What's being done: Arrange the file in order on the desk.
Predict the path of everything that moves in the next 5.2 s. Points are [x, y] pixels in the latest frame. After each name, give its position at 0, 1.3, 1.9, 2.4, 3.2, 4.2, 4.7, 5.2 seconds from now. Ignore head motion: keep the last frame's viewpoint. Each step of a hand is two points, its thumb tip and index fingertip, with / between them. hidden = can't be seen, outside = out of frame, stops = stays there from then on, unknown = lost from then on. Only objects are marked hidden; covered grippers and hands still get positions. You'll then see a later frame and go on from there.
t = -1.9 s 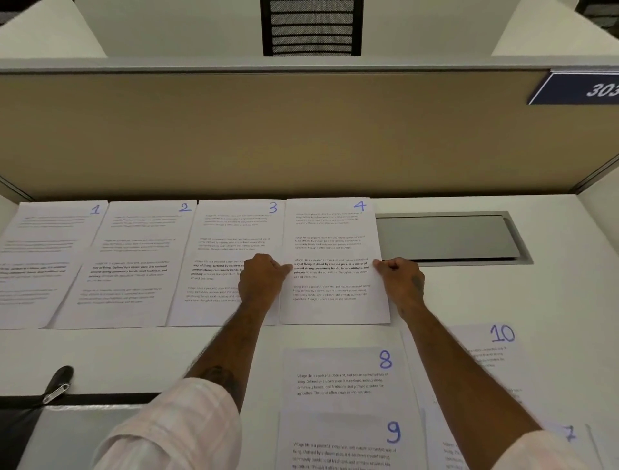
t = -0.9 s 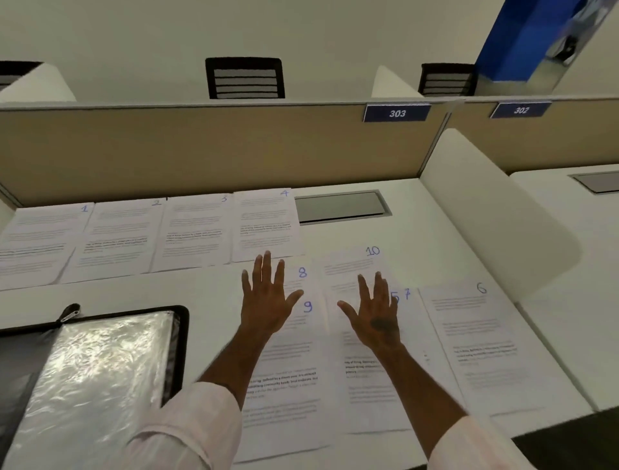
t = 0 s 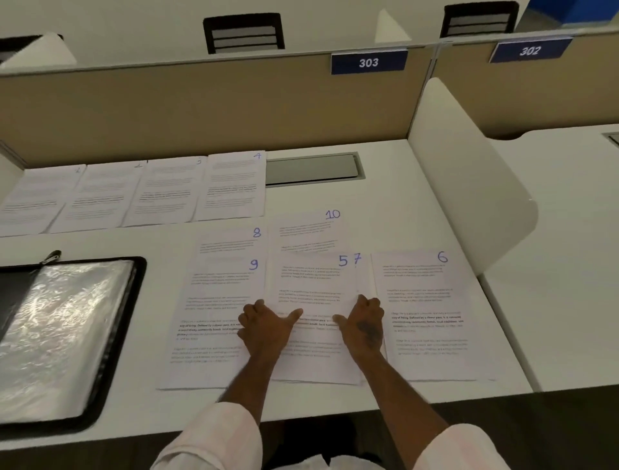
paper sheet numbered 5: [315, 315] [315, 265] [308, 200] [299, 184] [297, 178] stops
paper sheet numbered 6: [429, 313] [429, 313] [429, 313] [429, 313] [429, 313] [429, 313] [429, 313] [410, 311]
left hand: [302, 310]/[260, 304] [275, 262]/[273, 267] [272, 190]/[265, 200] [271, 178]/[265, 184] [277, 179]/[260, 169] [367, 280]/[341, 266] [419, 325]/[383, 298] [424, 324]/[385, 300]
right hand: [334, 314]/[359, 300] [346, 251]/[346, 257] [334, 180]/[338, 187] [324, 170]/[327, 176] [320, 175]/[337, 171] [419, 279]/[437, 261] [449, 316]/[468, 293] [453, 319]/[473, 300]

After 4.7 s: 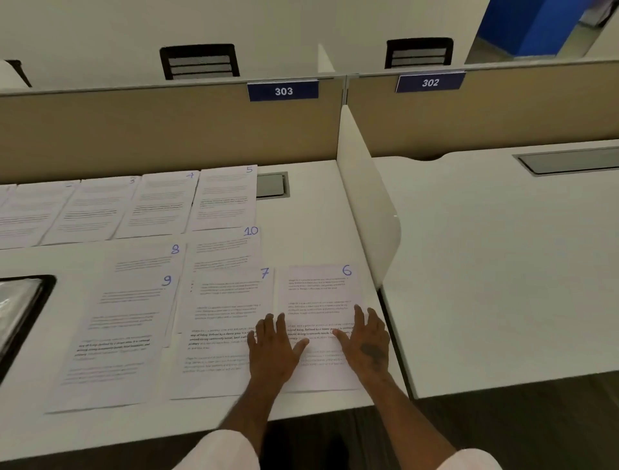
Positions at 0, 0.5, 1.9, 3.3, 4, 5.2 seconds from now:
paper sheet numbered 6: [324, 325] [328, 324] [289, 227] [289, 194] stops
paper sheet numbered 7: [222, 329] [222, 329] [222, 329] [222, 329] [240, 337] [241, 337]
left hand: [305, 337]/[278, 311] [315, 336]/[281, 314] [252, 222]/[243, 228] [257, 193]/[247, 194] [225, 283]/[197, 278] [204, 335]/[184, 319]
right hand: [335, 328]/[359, 305] [346, 331]/[369, 312] [317, 216]/[318, 224] [312, 192]/[324, 196] [263, 276]/[286, 271] [244, 333]/[262, 319]

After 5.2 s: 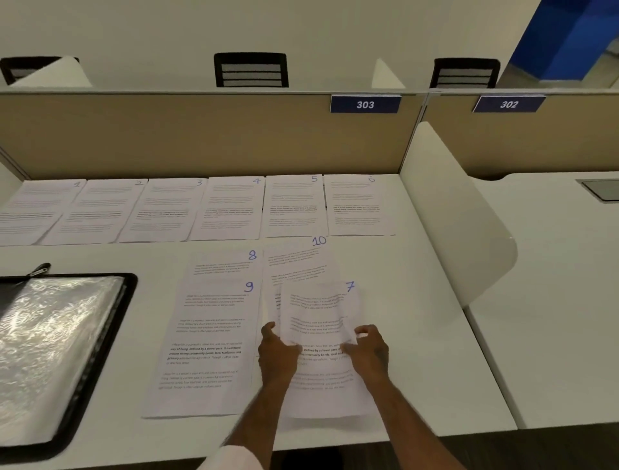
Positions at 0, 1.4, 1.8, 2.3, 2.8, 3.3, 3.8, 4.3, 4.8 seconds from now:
paper sheet numbered 7: [323, 349] [309, 290] [232, 303] [136, 332] [130, 337] [181, 327] [322, 338] [370, 343] [393, 350]
paper sheet numbered 8: [223, 266] [223, 266] [223, 266] [223, 266] [231, 263] [279, 254] [388, 265] [380, 262] [380, 262]
paper sheet numbered 9: [205, 347] [205, 347] [205, 347] [235, 343] [238, 344] [284, 333] [394, 343] [431, 406] [431, 406]
paper sheet numbered 10: [298, 264] [299, 220] [222, 230] [130, 246] [130, 250] [190, 242] [328, 258] [365, 263] [394, 275]
left hand: [302, 347]/[278, 328] [286, 284]/[273, 279] [191, 302]/[188, 291] [77, 333]/[79, 323] [73, 336]/[76, 326] [134, 320]/[140, 309] [288, 329]/[287, 321] [339, 336]/[336, 327] [364, 339]/[354, 332]
right hand: [342, 347]/[357, 333] [334, 284]/[334, 278] [246, 297]/[256, 295] [220, 337]/[254, 325] [222, 345]/[250, 335] [275, 329]/[301, 325] [402, 338]/[413, 340] [435, 313]/[443, 315] [427, 333]/[425, 334]

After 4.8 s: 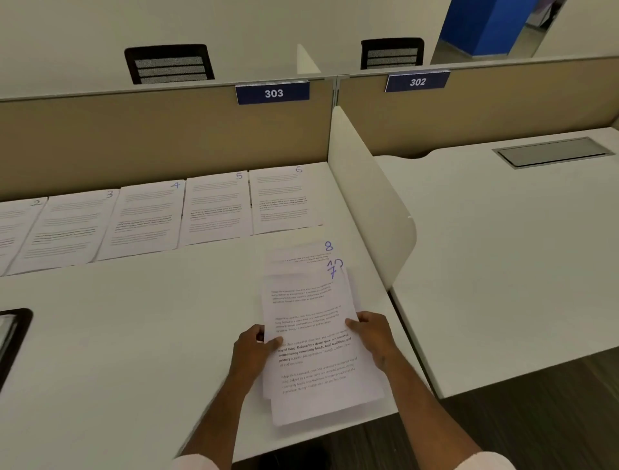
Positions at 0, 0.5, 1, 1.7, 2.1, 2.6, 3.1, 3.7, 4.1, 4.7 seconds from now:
paper sheet numbered 7: [317, 344] [324, 344] [322, 341] [201, 340] [96, 381] [84, 385] [84, 387] [69, 381] stops
paper sheet numbered 10: [314, 267] [321, 271] [320, 295] [318, 329] stops
left hand: [283, 339]/[274, 334] [289, 338]/[276, 332] [287, 332]/[276, 339] [135, 342]/[130, 341] [10, 390]/[7, 392] outside outside [81, 327]/[72, 320] [220, 277]/[201, 270] [289, 260]/[259, 266]
right hand: [347, 322]/[346, 323] [355, 327]/[363, 326] [355, 325]/[362, 331] [227, 328]/[235, 340] [115, 368]/[118, 379] [101, 368]/[106, 379] [100, 373]/[113, 377] [179, 313]/[189, 323] [296, 268]/[306, 276] [328, 254]/[347, 257]

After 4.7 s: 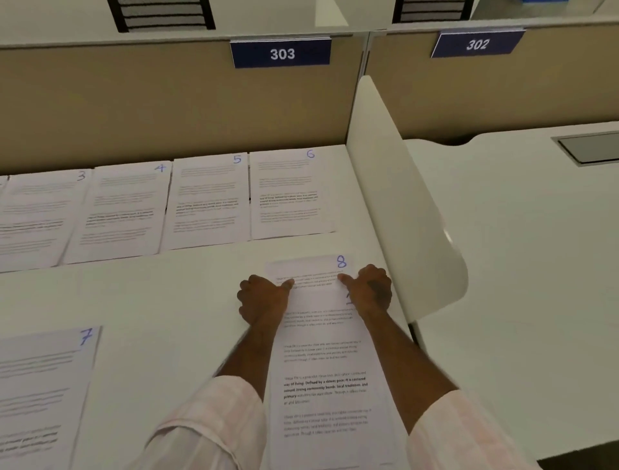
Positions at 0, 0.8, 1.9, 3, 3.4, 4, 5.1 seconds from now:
paper sheet numbered 8: [314, 277] [316, 262] [232, 231] [142, 412] [143, 408] [136, 410] [136, 410]
left hand: [292, 280]/[256, 283] [299, 258]/[287, 260] [175, 230]/[174, 228] [87, 404]/[73, 416] [91, 400]/[76, 411] [191, 375]/[177, 365] [266, 385]/[269, 380]
right hand: [341, 273]/[363, 276] [342, 257]/[352, 257] [290, 198]/[291, 201] [188, 357]/[195, 359] [194, 353]/[203, 357] [285, 358]/[300, 353] [352, 378]/[362, 366]

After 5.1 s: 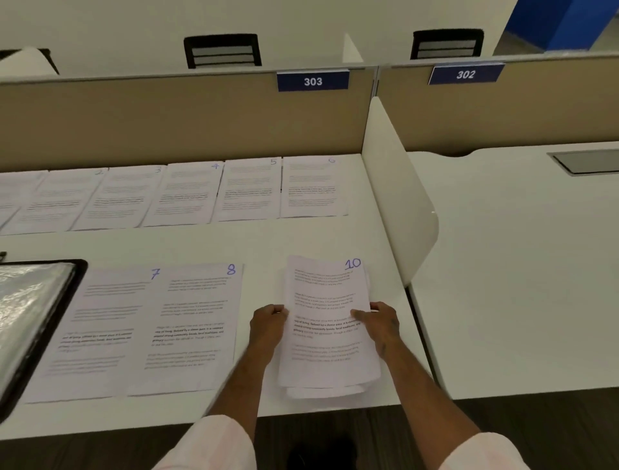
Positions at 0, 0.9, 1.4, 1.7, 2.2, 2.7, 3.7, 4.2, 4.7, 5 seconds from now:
paper sheet numbered 9: [324, 392] [259, 336] [270, 323] [273, 322] stops
paper sheet numbered 10: [328, 320] [348, 304] [369, 307] [367, 308] [364, 308] [359, 318] [359, 316] [359, 318] [365, 325] [365, 325]
left hand: [284, 311]/[286, 310] [240, 315]/[237, 328] [239, 307]/[238, 322] [242, 305]/[233, 306] [245, 306]/[229, 305] [288, 331]/[267, 307] [287, 332]/[267, 308] [288, 331]/[265, 306] [275, 320]/[247, 288] [222, 337]/[191, 304]
right hand: [352, 313]/[361, 309] [378, 302]/[381, 299] [396, 306]/[398, 307] [391, 308]/[392, 307] [390, 308]/[391, 307] [387, 312]/[387, 311] [383, 313]/[408, 302] [387, 305]/[408, 300] [321, 313]/[337, 292] [280, 320]/[296, 280]

